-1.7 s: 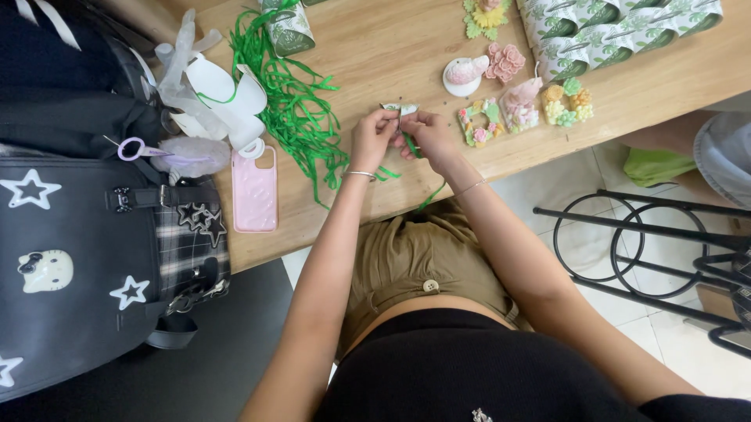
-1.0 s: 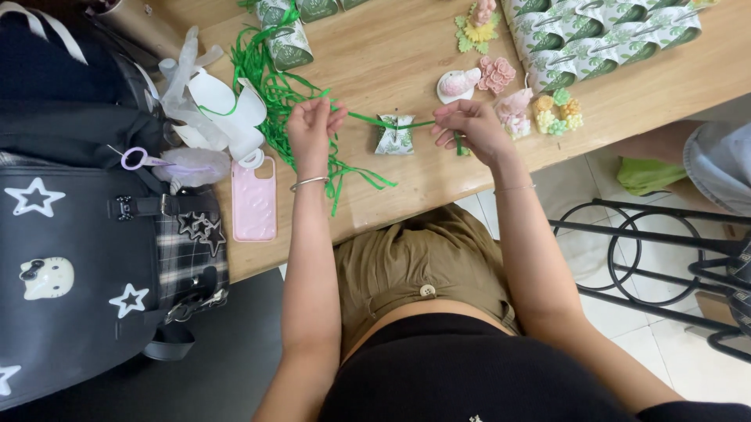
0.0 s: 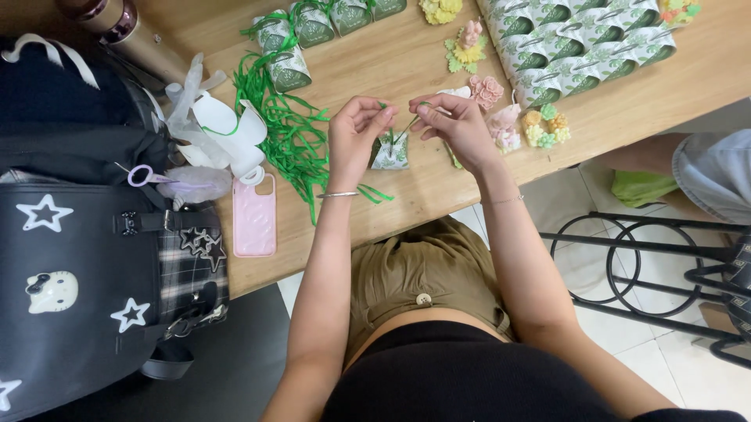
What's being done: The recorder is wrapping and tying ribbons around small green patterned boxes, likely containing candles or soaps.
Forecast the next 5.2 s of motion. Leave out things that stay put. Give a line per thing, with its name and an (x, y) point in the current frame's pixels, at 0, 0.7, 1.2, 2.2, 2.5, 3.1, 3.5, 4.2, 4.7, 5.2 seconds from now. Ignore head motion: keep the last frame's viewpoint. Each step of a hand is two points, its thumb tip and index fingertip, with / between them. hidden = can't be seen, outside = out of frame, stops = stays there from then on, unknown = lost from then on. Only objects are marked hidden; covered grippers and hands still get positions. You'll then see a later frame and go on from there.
green ribbon: (392, 134) (406, 121) (393, 125) (393, 126) (393, 125) (395, 128) (391, 123) (394, 134) (399, 134) (399, 139)
left hand: (389, 109)/(386, 106) (408, 125)/(410, 118) (393, 117)/(384, 114) (381, 120)/(370, 121) (390, 118)/(376, 120) (393, 117)/(376, 119) (339, 118)/(326, 118) (310, 141)/(297, 139) (362, 138)/(341, 110) (384, 142)/(396, 135)
right hand: (424, 109)/(414, 105) (414, 115)/(417, 105) (400, 131)/(389, 114) (420, 110)/(425, 113) (393, 131)/(398, 131) (405, 120)/(408, 125) (458, 117)/(463, 121) (475, 120)/(485, 121) (446, 127)/(467, 93) (412, 151)/(412, 144)

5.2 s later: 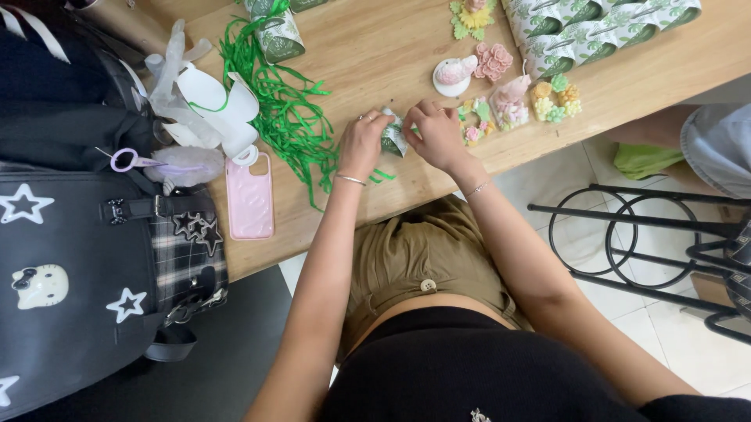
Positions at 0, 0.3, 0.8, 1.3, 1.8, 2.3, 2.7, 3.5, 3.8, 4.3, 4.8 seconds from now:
green ribbon: (395, 124) (391, 128) (389, 126) (392, 116) (393, 116) (393, 114) (387, 134) (389, 139) (390, 133) (390, 120) (391, 119)
left hand: (380, 127)/(392, 120) (368, 133)/(368, 134) (371, 120)/(379, 116) (388, 116)/(388, 108) (394, 121)/(387, 115) (397, 120)/(390, 114) (395, 126)/(382, 121) (391, 125)/(390, 127) (394, 126)/(393, 124) (369, 115)/(363, 110) (365, 117)/(352, 116)
right hand: (409, 136)/(409, 129) (414, 134)/(418, 128) (412, 120)/(407, 124) (403, 112)/(397, 107) (404, 120)/(410, 104) (395, 124)/(406, 105) (397, 126)/(392, 120) (397, 124)/(400, 126) (400, 118)/(401, 123) (414, 113)/(417, 119) (418, 113)/(423, 119)

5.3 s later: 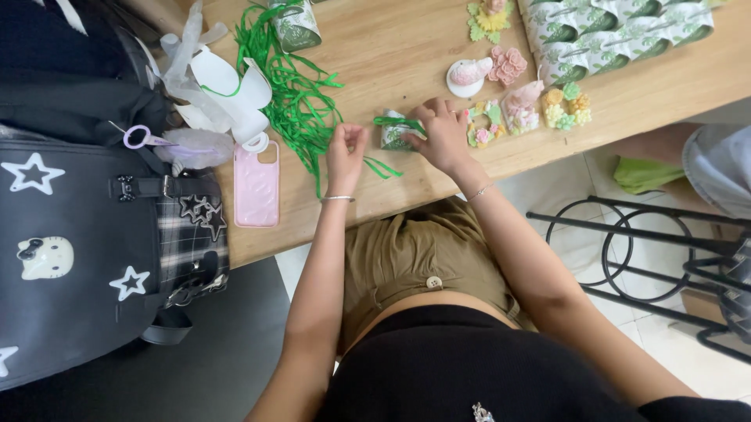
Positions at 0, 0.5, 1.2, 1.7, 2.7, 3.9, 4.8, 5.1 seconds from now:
green and white leaf-patterned box: (400, 131) (365, 42) (350, 14) (333, 22) stops
green and white leaf-patterned box: (690, 23) (690, 23) (690, 23) (690, 23) (683, 41) (397, 107) (382, 112) (382, 112)
green ribbon: (398, 122) (361, 32) outside (358, 10) (358, 10) hidden hidden hidden
green ribbon: hidden hidden hidden hidden hidden (326, 172) (360, 153) (382, 176)
left hand: (364, 128)/(358, 129) (342, 160)/(339, 155) (330, 146)/(329, 141) (366, 145)/(366, 139) (425, 169)/(423, 166) (322, 159)/(314, 153) (351, 142)/(353, 144) (379, 194)/(375, 189)
right hand: (406, 137)/(413, 117) (377, 39)/(374, 27) (357, 5)/outside (453, 51)/(452, 47) (704, 44)/(712, 30) (409, 103)/(411, 91) (377, 141)/(361, 108) (383, 193)/(356, 154)

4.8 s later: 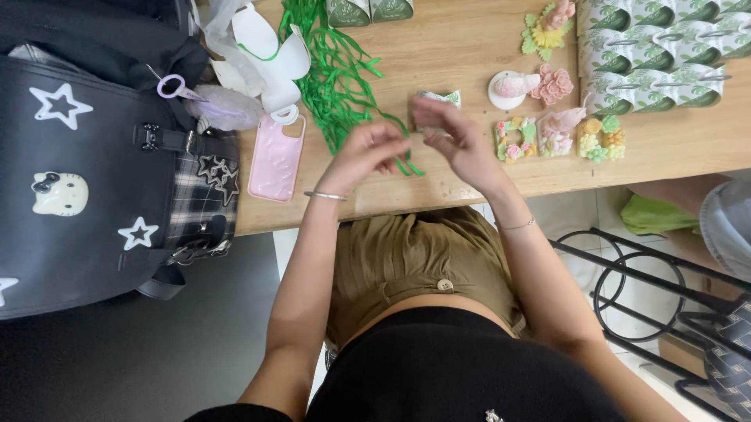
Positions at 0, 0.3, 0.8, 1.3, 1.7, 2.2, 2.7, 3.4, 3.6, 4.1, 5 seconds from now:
green and white leaf-patterned box: (439, 105) (439, 105) (453, 112) (443, 125) (447, 129) (443, 133) (444, 136) (449, 138) (454, 140) (458, 137) (450, 139)
green ribbon: (405, 147) (423, 174) (460, 130) (453, 135) (452, 160) (446, 135) (458, 122) (459, 123) (476, 102) (471, 109) (453, 109)
left hand: (398, 133)/(398, 135) (413, 192)/(410, 186) (448, 132)/(446, 121) (438, 127)/(438, 117) (435, 131)/(442, 120) (428, 124)/(420, 120) (430, 93)/(436, 87) (456, 101)/(453, 97) (471, 108)/(470, 103) (465, 105)/(457, 93) (453, 105)/(446, 90)
right hand: (425, 137)/(417, 101) (423, 192)/(404, 147) (459, 140)/(459, 144) (453, 127)/(456, 134) (450, 132)/(445, 131) (457, 141)/(451, 137) (499, 116)/(484, 112) (489, 103)/(481, 106) (482, 106)/(476, 109) (476, 118)/(480, 93) (463, 113)/(461, 122)

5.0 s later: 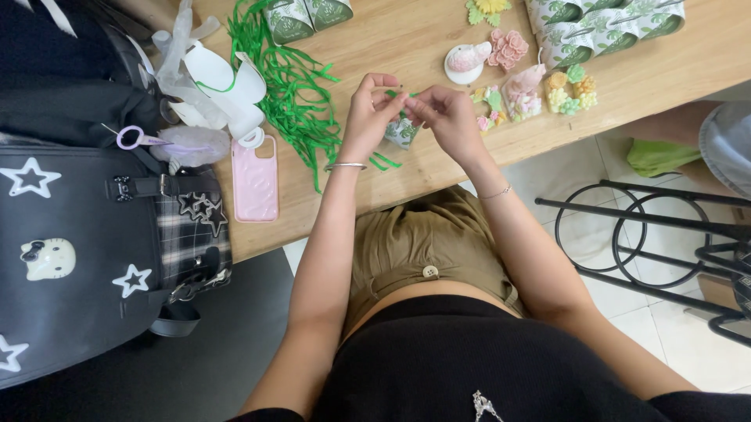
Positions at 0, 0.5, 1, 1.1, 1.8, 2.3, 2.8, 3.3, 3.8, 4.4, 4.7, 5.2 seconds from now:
green and white leaf-patterned box: (402, 129) (400, 120) (404, 113) (408, 108) (417, 121) (415, 129) (411, 130) stops
green ribbon: (401, 100) (400, 110) (404, 103) (408, 100) (420, 113) (415, 118) (413, 118) (408, 121) (409, 107) (410, 116) (407, 124) (411, 125)
left hand: (402, 95)/(391, 83) (350, 99)/(335, 95) (345, 105)/(339, 102) (343, 104)/(339, 102) (414, 123)/(410, 94) (403, 121)/(403, 120) (393, 117)/(385, 133) (394, 108)/(399, 106) (407, 117)/(402, 106) (409, 122)/(407, 113) stops
right hand: (409, 101)/(411, 110) (462, 107)/(469, 118) (478, 93)/(487, 99) (481, 89)/(490, 97) (426, 124)/(429, 105) (428, 121)/(432, 116) (433, 109)/(436, 119) (421, 108)/(417, 109) (416, 111)/(415, 103) (414, 118)/(419, 109) (414, 120)/(412, 104) (417, 118)/(417, 111)

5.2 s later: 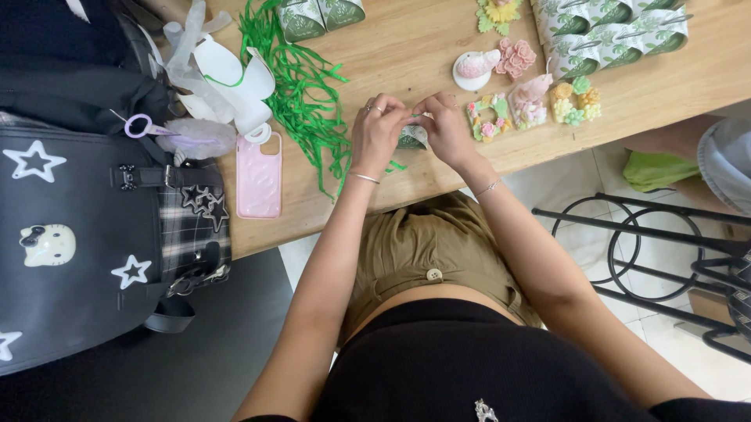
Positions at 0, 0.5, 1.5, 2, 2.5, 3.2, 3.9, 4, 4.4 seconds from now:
green and white leaf-patterned box: (412, 137) (409, 130) (404, 129) (407, 126) (406, 125) (392, 9) (389, 2) stops
green ribbon: (411, 127) (409, 120) (406, 118) (408, 118) (405, 115) outside outside stops
left hand: (411, 119)/(404, 117) (403, 112)/(406, 119) (388, 116)/(388, 117) (386, 117)/(380, 116) (366, 113)/(364, 106) (347, 133)/(349, 131) (354, 135)/(357, 133) (357, 134)/(359, 132) (385, 141)/(387, 139)
right hand: (417, 120)/(418, 113) (429, 112)/(428, 117) (430, 115)/(430, 119) (434, 115)/(433, 121) (415, 123)/(415, 111) outside outside (424, 11)/outside (616, 36)/(621, 28)

